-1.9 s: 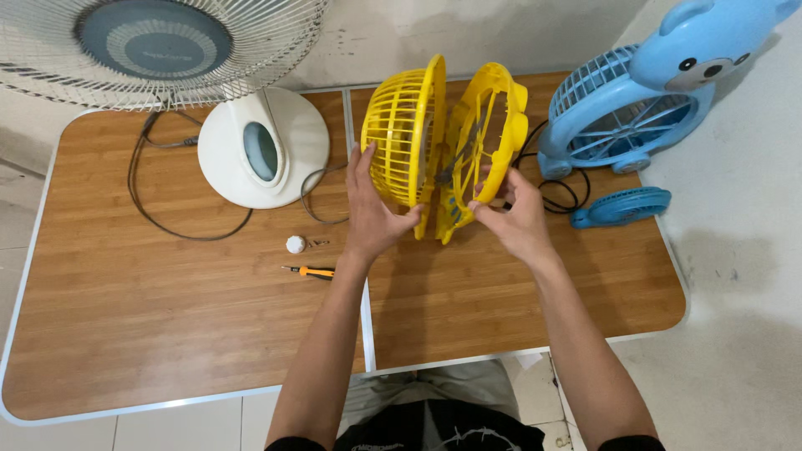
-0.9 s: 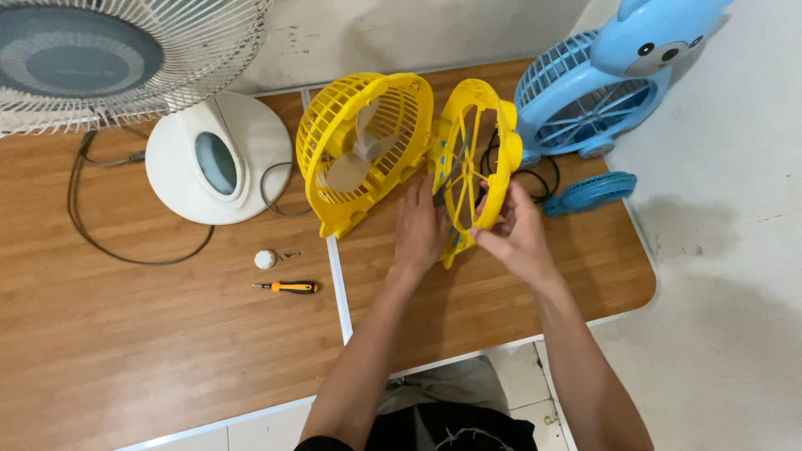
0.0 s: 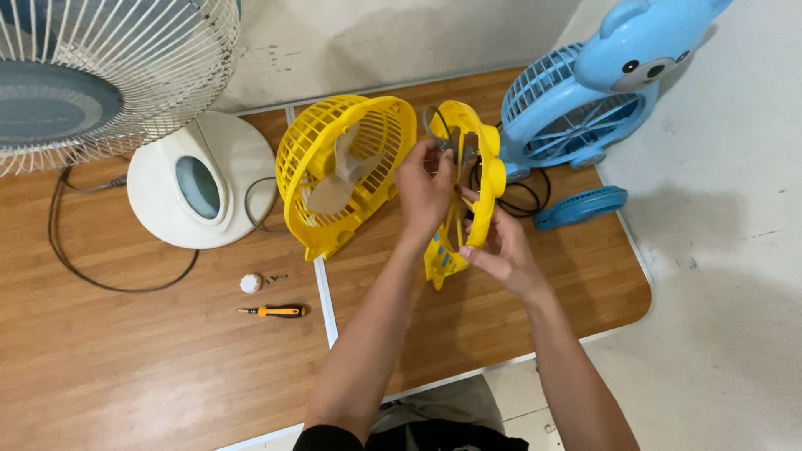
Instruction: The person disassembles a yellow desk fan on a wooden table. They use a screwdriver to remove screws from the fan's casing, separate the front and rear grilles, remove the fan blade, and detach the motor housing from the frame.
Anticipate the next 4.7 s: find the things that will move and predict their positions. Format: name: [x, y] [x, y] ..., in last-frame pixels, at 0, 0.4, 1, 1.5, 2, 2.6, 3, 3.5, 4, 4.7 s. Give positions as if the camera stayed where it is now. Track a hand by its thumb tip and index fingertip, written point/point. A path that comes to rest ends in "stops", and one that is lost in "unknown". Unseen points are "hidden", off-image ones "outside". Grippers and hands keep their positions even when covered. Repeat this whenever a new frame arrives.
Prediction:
yellow fan front grille: [462, 190] [458, 191] [479, 175] [484, 196] [451, 225] [465, 232] [467, 232] [472, 237] stops
grey power cord with plug: [439, 130] [450, 154] hidden hidden hidden [433, 160] stops
left hand: [448, 153]/[442, 145] [447, 170]/[448, 158] [444, 217]/[443, 182] [468, 226]/[465, 174] [457, 242]/[441, 220] [473, 235]/[455, 223] [471, 239]/[455, 225] [446, 245]/[433, 230] [310, 246]/[295, 251] [268, 217]/[273, 218]
right hand: [462, 253]/[462, 192] [459, 254]/[458, 193] [506, 216]/[503, 178] [572, 187]/[537, 176] [522, 184]/[522, 167] [482, 253]/[478, 222] [484, 245]/[477, 222] [476, 246]/[468, 220] [404, 187]/[425, 141] [416, 184]/[412, 150]

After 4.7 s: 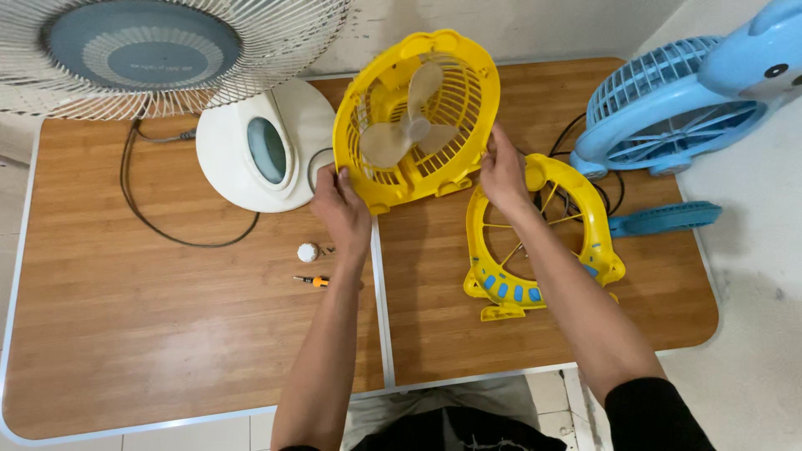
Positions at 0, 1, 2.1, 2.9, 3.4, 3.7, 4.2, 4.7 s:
yellow fan rear housing: [416, 119] [405, 148] [414, 151] [414, 151] [414, 151] [414, 151] [409, 152] [413, 171]
translucent fan blade: [417, 129] [403, 147] [414, 148] [414, 148] [414, 148] [414, 148] [412, 152] [413, 170]
left hand: [341, 170]/[345, 172] [333, 168]/[325, 166] [450, 250]/[447, 230] [328, 250]/[331, 236] [323, 254]/[325, 244] [316, 250]/[315, 235] [404, 221]/[397, 204] [424, 252]/[415, 228]
right hand: [488, 156]/[490, 120] [490, 185]/[489, 162] [458, 250]/[464, 242] [363, 249]/[359, 233] [341, 249]/[330, 241] [341, 254]/[332, 244] [431, 236]/[431, 204] [449, 247]/[438, 223]

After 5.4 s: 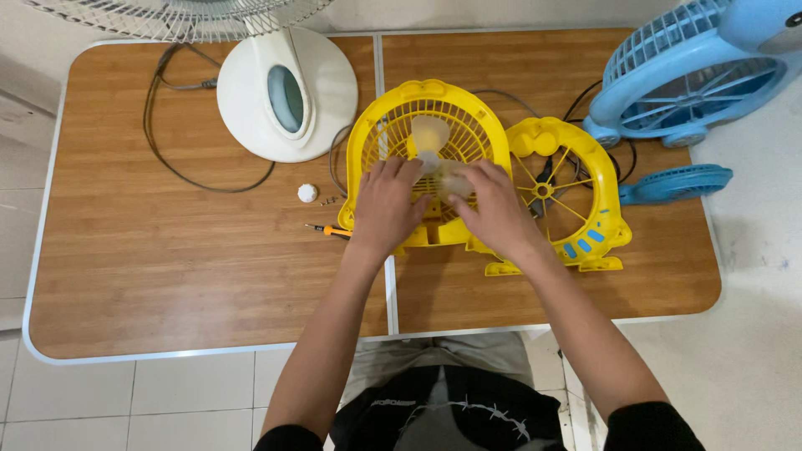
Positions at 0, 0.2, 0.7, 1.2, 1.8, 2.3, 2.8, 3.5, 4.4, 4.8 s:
translucent fan blade: [427, 162] [430, 161] [434, 168] [434, 165] [435, 167] [433, 167] [434, 166] [433, 165] [429, 149] [380, 149]
left hand: [427, 198]/[419, 164] [433, 188]/[417, 151] [433, 183]/[417, 164] [432, 182]/[420, 163] [430, 182]/[422, 166] [426, 179]/[420, 167] [418, 179]/[420, 161] [423, 179]/[420, 162] [430, 170]/[419, 146] [389, 161]/[374, 130]
right hand: [453, 200]/[455, 172] [443, 179]/[447, 157] [447, 176]/[451, 173] [448, 175]/[451, 173] [450, 177]/[453, 176] [440, 185]/[443, 164] [439, 179]/[443, 170] [446, 177]/[450, 170] [441, 163]/[450, 155] [399, 154]/[402, 155]

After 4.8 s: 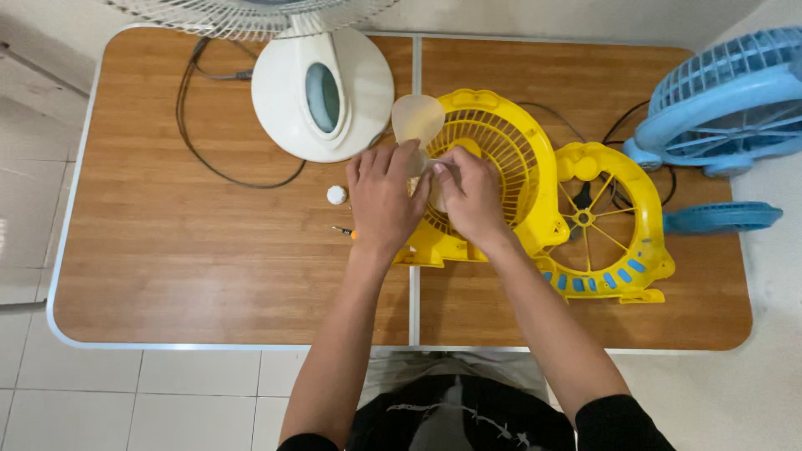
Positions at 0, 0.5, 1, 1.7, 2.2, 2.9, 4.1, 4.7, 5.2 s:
translucent fan blade: [419, 160] [297, 202] [287, 212] [281, 217] stops
orange and black screwdriver: [351, 233] [351, 233] [351, 233] [351, 233] [351, 233] [351, 233] [351, 233] [383, 236] [366, 161]
left hand: [427, 173]/[415, 140] [306, 211]/[301, 184] [298, 219]/[295, 194] [431, 194]/[434, 166] [453, 199]/[461, 178] [456, 201]/[462, 179] [369, 203]/[380, 188] [369, 240]/[380, 227] [373, 168]/[335, 122]
right hand: [437, 165]/[439, 165] [335, 217]/[334, 206] [341, 224]/[337, 214] [465, 176]/[463, 159] [485, 183]/[477, 175] [484, 183]/[476, 176] [420, 206]/[414, 191] [431, 205]/[426, 191] [481, 198]/[479, 156]

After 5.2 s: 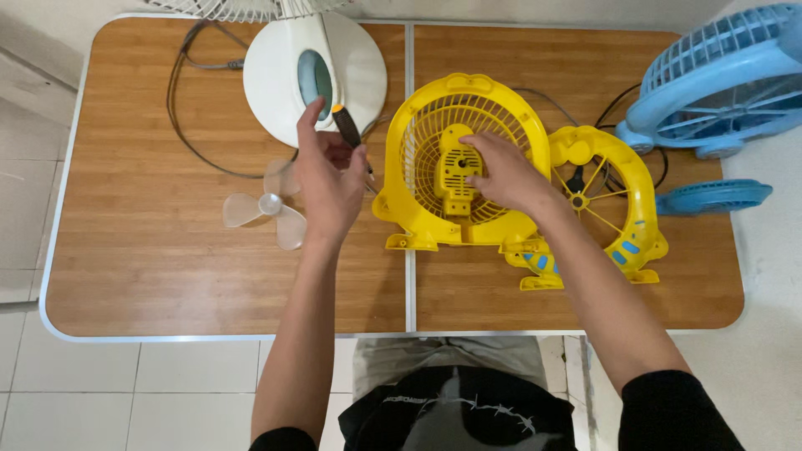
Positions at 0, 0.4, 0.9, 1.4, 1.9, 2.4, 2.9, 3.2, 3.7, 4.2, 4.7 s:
yellow fan rear housing: [464, 163] [460, 190] [460, 207] stops
orange and black screwdriver: [351, 138] [446, 136] [454, 138] [457, 136] [461, 133] [464, 132] [458, 134] [463, 131] [458, 135] stops
left hand: [360, 149]/[321, 103] [447, 146]/[436, 103] [446, 151]/[450, 121] [451, 152]/[457, 126] [444, 149]/[464, 125] [456, 143]/[466, 127] [468, 145]/[451, 129] [454, 140]/[467, 118] [467, 148]/[449, 132] [458, 143]/[466, 124] [469, 153]/[457, 136]
right hand: [468, 182]/[465, 140] [450, 219]/[457, 164] [457, 162]/[451, 144] [451, 161]/[447, 144] [457, 162]/[450, 144] [462, 162]/[451, 149] [456, 160]/[453, 147] [461, 158]/[450, 142] [449, 164]/[449, 146] [459, 160]/[448, 145] [453, 162]/[450, 143]

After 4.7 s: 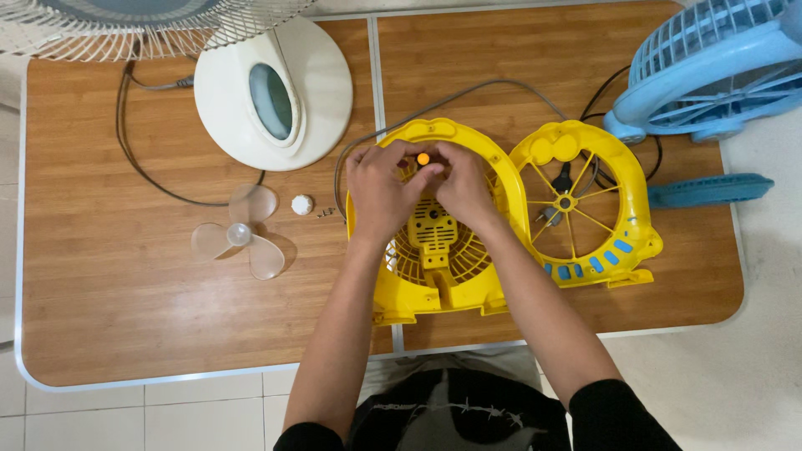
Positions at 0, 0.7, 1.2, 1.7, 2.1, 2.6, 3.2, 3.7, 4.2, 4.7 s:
orange and black screwdriver: [424, 162] [421, 159] [421, 159] [420, 154] [415, 159] [412, 152] stops
left hand: [439, 168]/[425, 150] [426, 166]/[422, 145] [417, 162]/[421, 142] [416, 163]/[414, 130] [427, 167]/[405, 148] [412, 162]/[417, 134] [414, 165]/[414, 130] [419, 163]/[404, 140] stops
right hand: [426, 172]/[421, 153] [422, 172]/[420, 150] [432, 173]/[420, 152] [432, 171]/[421, 150] [427, 173]/[425, 156] [429, 168]/[419, 152] [426, 169]/[419, 151] [419, 176]/[417, 168] stops

